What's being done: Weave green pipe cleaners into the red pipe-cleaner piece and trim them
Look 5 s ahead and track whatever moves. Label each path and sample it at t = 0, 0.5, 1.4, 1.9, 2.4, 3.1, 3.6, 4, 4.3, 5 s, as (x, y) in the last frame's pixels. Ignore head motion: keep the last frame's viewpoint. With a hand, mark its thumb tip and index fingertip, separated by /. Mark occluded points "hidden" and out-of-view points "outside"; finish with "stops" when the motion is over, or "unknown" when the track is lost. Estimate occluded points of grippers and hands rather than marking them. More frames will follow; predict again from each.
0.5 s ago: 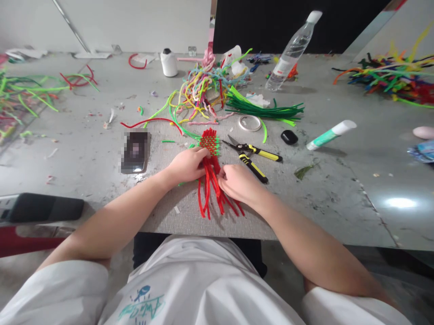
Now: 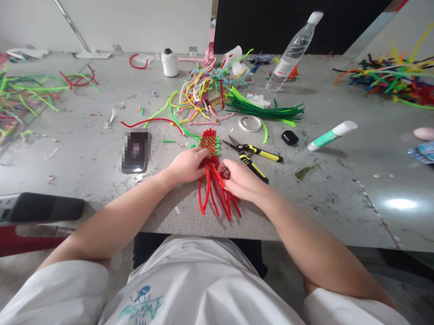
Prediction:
short green pipe cleaner: (183, 184) (183, 184) (183, 184) (183, 184) (183, 184) (183, 184) (183, 184) (191, 181) (189, 178) (200, 177)
left hand: (206, 167)/(209, 162) (207, 169)/(208, 162) (207, 169)/(209, 162) (207, 171)/(207, 161) (208, 170)/(208, 160) (209, 169)/(207, 160) (203, 170)/(197, 166) (190, 189)/(189, 179) (182, 176)/(182, 182) (193, 175)/(193, 177)
right hand: (220, 182)/(216, 176) (219, 186)/(207, 179) (220, 170)/(218, 170) (225, 172)/(220, 173) (218, 174)/(218, 164) (210, 176)/(214, 161) (195, 172)/(204, 164) (198, 170)/(204, 163) (199, 173)/(205, 157) (200, 172)/(207, 163)

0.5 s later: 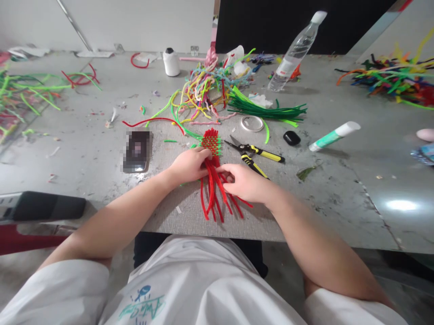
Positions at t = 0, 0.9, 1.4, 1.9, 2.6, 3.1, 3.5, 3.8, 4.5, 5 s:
short green pipe cleaner: (188, 183) (188, 183) (188, 183) (188, 183) (188, 183) (188, 183) (193, 181) (191, 178) (203, 178) hidden
left hand: (209, 169)/(210, 162) (209, 169)/(210, 162) (208, 171)/(209, 161) (209, 170)/(210, 160) (210, 169)/(209, 160) (205, 170)/(199, 166) (191, 189)/(190, 179) (184, 176)/(183, 182) (195, 175)/(194, 176) (204, 177)/(194, 175)
right hand: (221, 187)/(209, 179) (222, 170)/(220, 170) (226, 173)/(222, 173) (220, 174)/(220, 164) (211, 176)/(216, 161) (196, 172)/(206, 164) (199, 170)/(206, 163) (201, 173)/(206, 157) (202, 172)/(209, 163) (198, 177)/(208, 166)

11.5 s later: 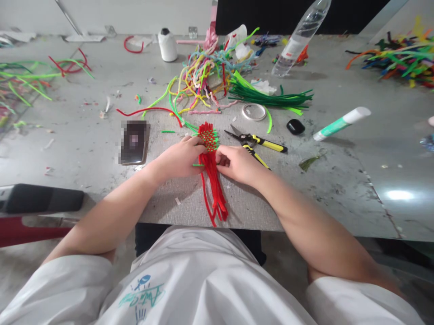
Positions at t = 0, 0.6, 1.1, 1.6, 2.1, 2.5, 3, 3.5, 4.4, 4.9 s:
short green pipe cleaner: (200, 165) (203, 165) (202, 164) (201, 159) (200, 159) (200, 159) (199, 159) stops
left hand: (202, 167)/(206, 158) (203, 166)/(203, 159) (200, 165)/(199, 166) (197, 160)/(196, 165) (200, 161)/(200, 160) (200, 161)/(200, 159) (200, 161)/(199, 158) (201, 161)/(200, 159) (199, 158)/(200, 159) (198, 158)/(198, 160)
right hand: (216, 167)/(219, 164) (216, 164)/(220, 161) (217, 163)/(222, 160) (216, 159)/(221, 159) (213, 161)/(208, 158) (213, 160)/(206, 158) (211, 159)/(207, 154) (212, 155)/(206, 158) (209, 160)/(207, 159) (217, 157)/(216, 159)

